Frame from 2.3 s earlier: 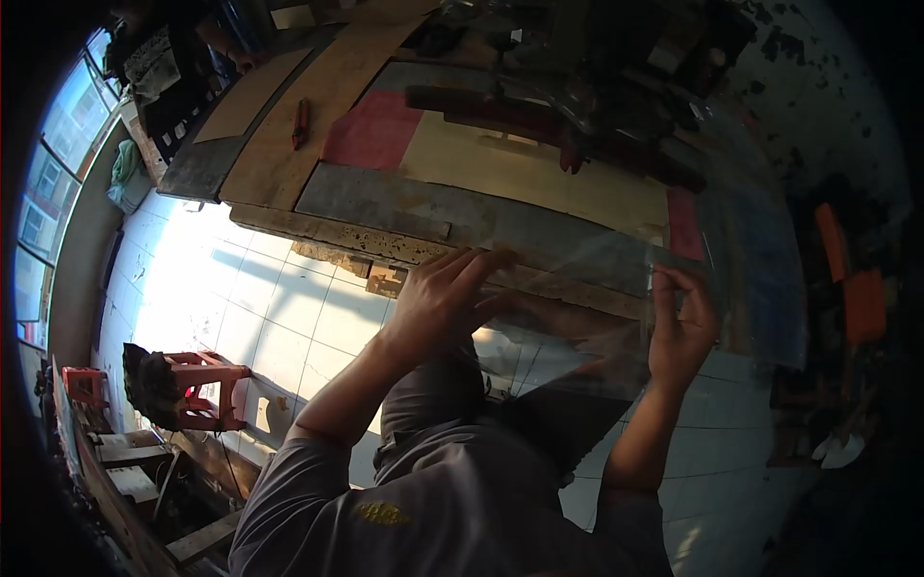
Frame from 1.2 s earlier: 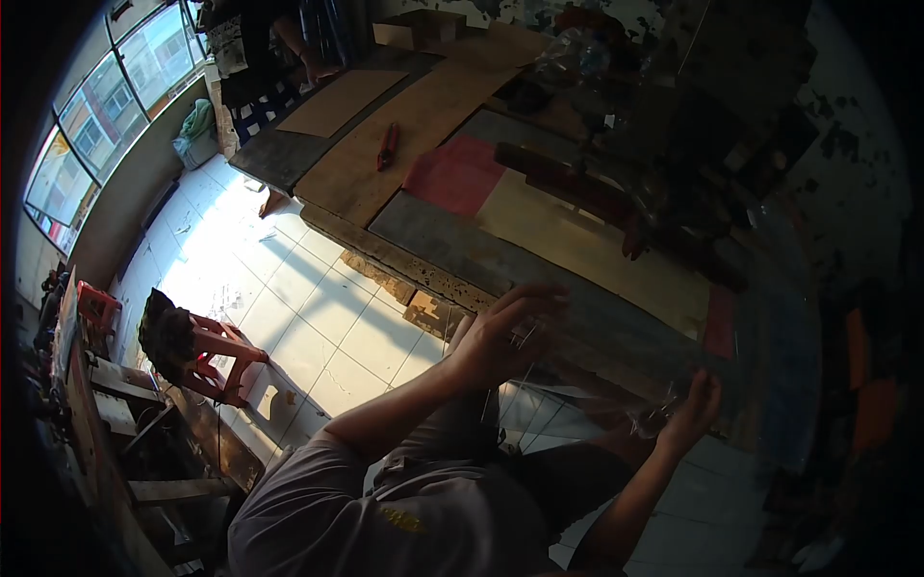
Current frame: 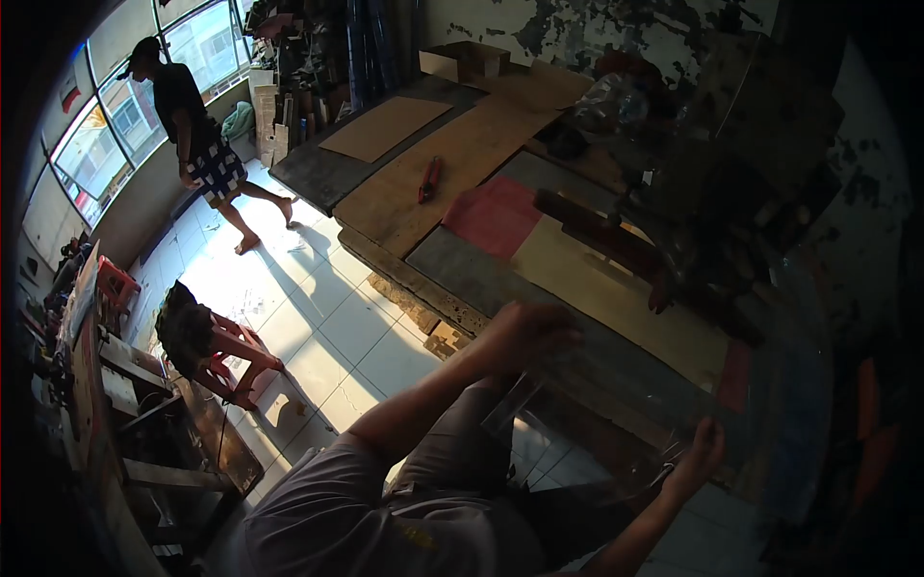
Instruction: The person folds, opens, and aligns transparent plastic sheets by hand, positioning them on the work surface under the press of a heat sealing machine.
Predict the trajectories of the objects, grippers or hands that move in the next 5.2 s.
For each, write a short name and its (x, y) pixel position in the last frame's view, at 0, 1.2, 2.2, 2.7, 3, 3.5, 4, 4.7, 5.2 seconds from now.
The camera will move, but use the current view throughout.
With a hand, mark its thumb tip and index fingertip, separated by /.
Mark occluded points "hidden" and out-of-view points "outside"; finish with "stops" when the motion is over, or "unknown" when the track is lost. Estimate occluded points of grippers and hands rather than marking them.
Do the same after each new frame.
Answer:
transparent plastic bag: (603, 411) (620, 406) (605, 430) (604, 438) (598, 435) (586, 419) stops
left hand: (570, 338)/(574, 326) (574, 328)/(585, 298) (611, 357)/(610, 355) (609, 360)/(606, 364) (597, 341)/(597, 345) (559, 285)/(567, 288) (549, 271)/(555, 275) (543, 273)/(550, 275) (538, 273)/(545, 273)
right hand: (708, 420)/(702, 419) (700, 404)/(722, 384) (645, 393)/(649, 392) (639, 401)/(647, 397) (647, 408)/(657, 399) (671, 417)/(681, 398) (672, 415)/(691, 384) (660, 425)/(669, 423) (672, 423)/(676, 418)

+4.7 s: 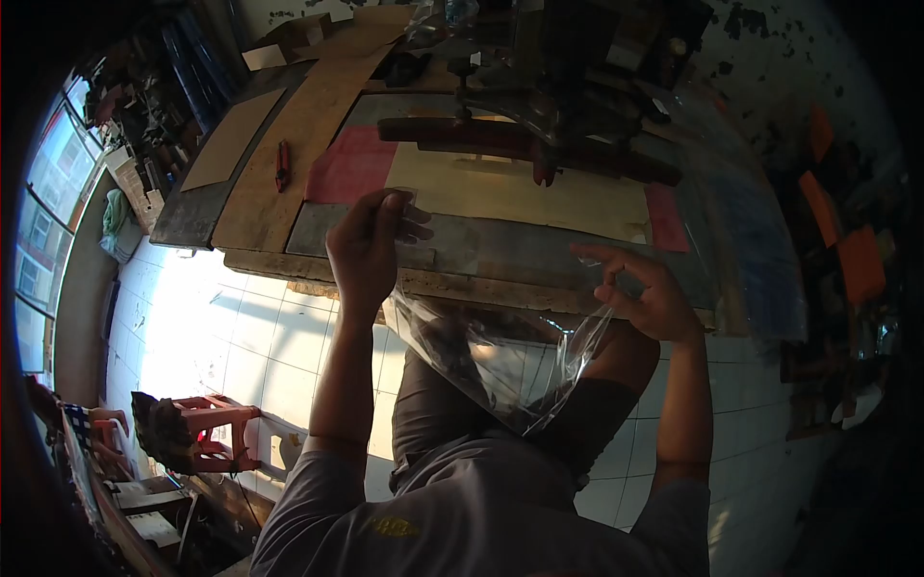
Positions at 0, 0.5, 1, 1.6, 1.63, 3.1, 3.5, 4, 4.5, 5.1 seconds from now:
transparent plastic bag: (501, 320) (503, 323) (508, 304) (514, 291) (514, 290) (513, 299) (536, 288) (536, 290) (544, 304) (532, 300)
left hand: (394, 196)/(406, 194) (387, 198)/(398, 195) (384, 200)/(395, 199) (380, 208)/(389, 201) (381, 209)/(390, 202) (377, 233)/(385, 224) (396, 213)/(411, 210) (412, 200)/(423, 198) (446, 194)/(446, 196) (451, 300)/(433, 289)
right hand: (598, 296)/(607, 290) (609, 289)/(612, 282) (626, 251)/(618, 248) (632, 242)/(631, 231) (633, 241)/(632, 227) (636, 255)/(635, 240) (661, 233)/(654, 226) (665, 228)/(663, 218) (651, 223)/(648, 223) (632, 303)/(634, 295)

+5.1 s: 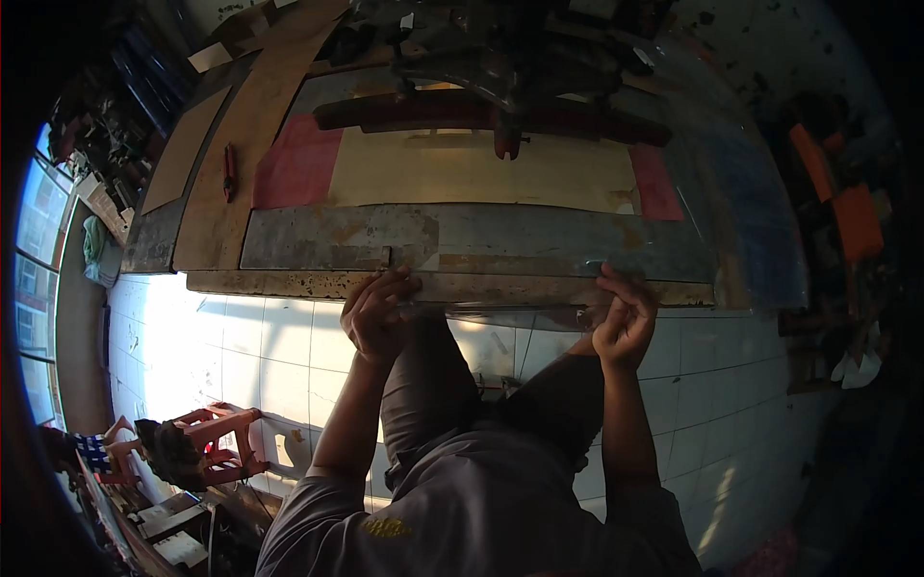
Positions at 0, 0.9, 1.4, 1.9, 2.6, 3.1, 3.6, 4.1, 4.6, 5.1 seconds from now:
transparent plastic bag: (502, 297) (514, 299) (514, 246) (508, 245) (515, 232) (522, 232) (523, 231) (514, 233) stops
left hand: (410, 307)/(388, 296) (379, 206)/(378, 216) (404, 153)/(395, 155) (406, 158)/(402, 158) (402, 159)/(404, 147) stops
right hand: (620, 288)/(623, 280) (631, 211)/(626, 211) (587, 171)/(592, 163) (587, 172)/(592, 171) (596, 160)/(588, 152) (600, 161)/(592, 151) (600, 162)/(595, 152) stops

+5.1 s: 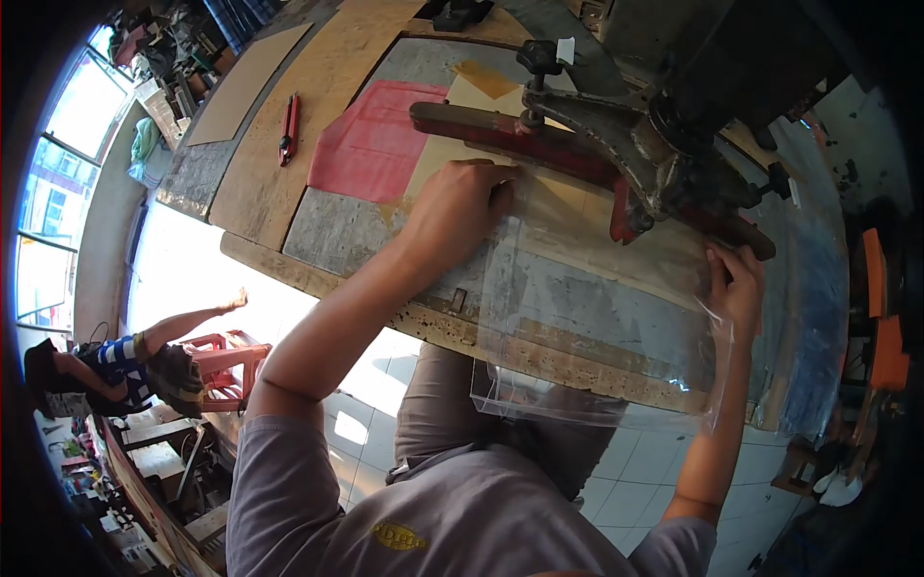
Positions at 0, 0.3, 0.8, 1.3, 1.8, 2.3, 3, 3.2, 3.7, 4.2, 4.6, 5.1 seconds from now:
transparent plastic bag: (602, 306) (605, 310) (610, 309) (610, 312) (609, 310) (609, 306) (612, 301) (614, 299) (614, 311) (587, 337) (597, 448) (579, 545)
left hand: (506, 191)/(514, 173) (508, 194)/(511, 180) (436, 271)/(443, 253) (394, 318)/(399, 271) (395, 318)/(405, 274) (395, 315)/(405, 275) (398, 313)/(408, 280) (396, 314)/(409, 281) (398, 313)/(407, 284) (396, 321)/(403, 293) (473, 415)/(477, 356) (582, 575)/(686, 534)
right hand: (712, 253)/(712, 240) (713, 255)/(713, 243) (728, 343)/(730, 327) (740, 345)/(737, 335) (740, 345)/(737, 335) (740, 346)/(737, 336) (741, 345)/(739, 336) (743, 345)/(740, 334) (764, 381)/(749, 326) (695, 429)/(709, 394) (715, 498)/(722, 493) (707, 551)/(699, 564)

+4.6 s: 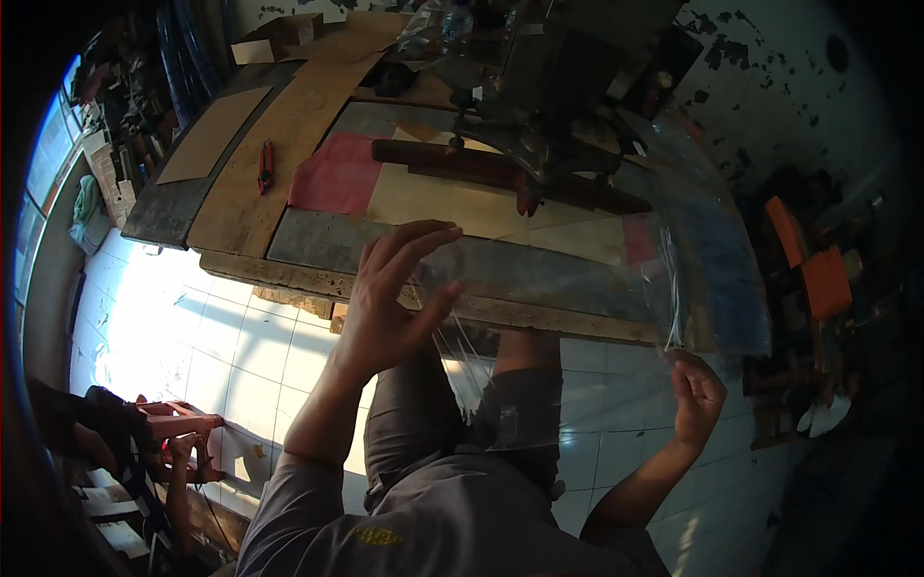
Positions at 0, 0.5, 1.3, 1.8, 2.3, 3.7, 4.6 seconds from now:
transparent plastic bag: (549, 320) (570, 385) (567, 385) (575, 374) (555, 397) (521, 399) (535, 397)
left hand: (455, 287)/(453, 234) (578, 344)/(613, 253) (590, 316)/(624, 283) (533, 280)/(546, 254) (548, 387)/(586, 315) (467, 307)/(471, 307) (417, 395)/(422, 392)
right hand: (675, 372)/(676, 362) (692, 398)/(692, 406) (696, 383)/(701, 393) (704, 348)/(707, 337) (681, 355)/(684, 344) (624, 367)/(631, 344) (633, 392)/(642, 372)

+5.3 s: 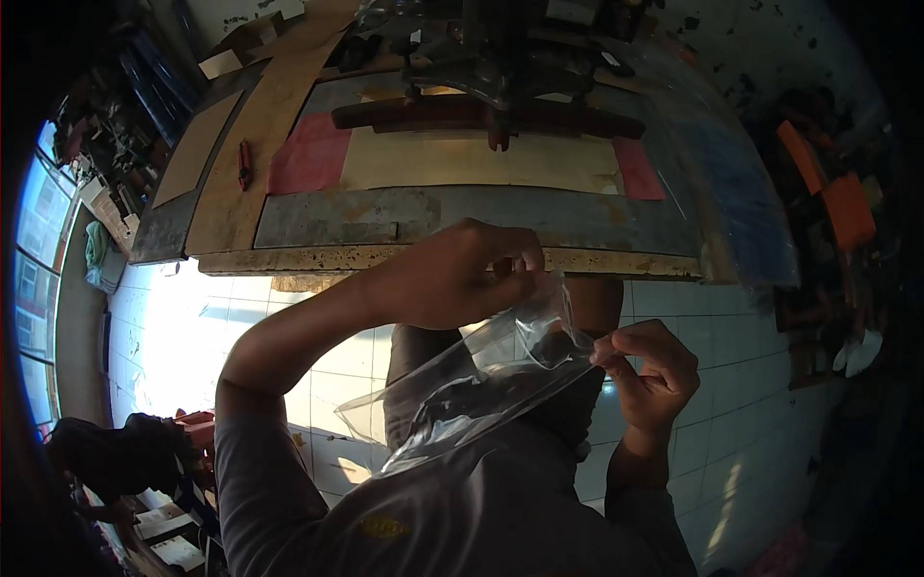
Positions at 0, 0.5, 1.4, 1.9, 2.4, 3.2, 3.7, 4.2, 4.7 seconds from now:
transparent plastic bag: (484, 375) (491, 364) (459, 371) (481, 373) (476, 346) (584, 344) (558, 368) (550, 386) (540, 394)
left hand: (535, 280)/(534, 274) (540, 275)/(536, 268) (547, 294)/(539, 289) (561, 281)/(555, 270) (581, 284)/(580, 277) (490, 317)/(503, 305) (537, 301)/(531, 306) (548, 327)/(560, 292) (560, 342)/(572, 318)
right hand: (593, 355)/(611, 331) (596, 367)/(632, 346) (568, 387)/(580, 389) (581, 378)/(595, 393) (540, 391)/(547, 340) (728, 291)/(716, 279) (562, 394)/(589, 370) (598, 401)/(612, 389) (606, 422)/(634, 402)

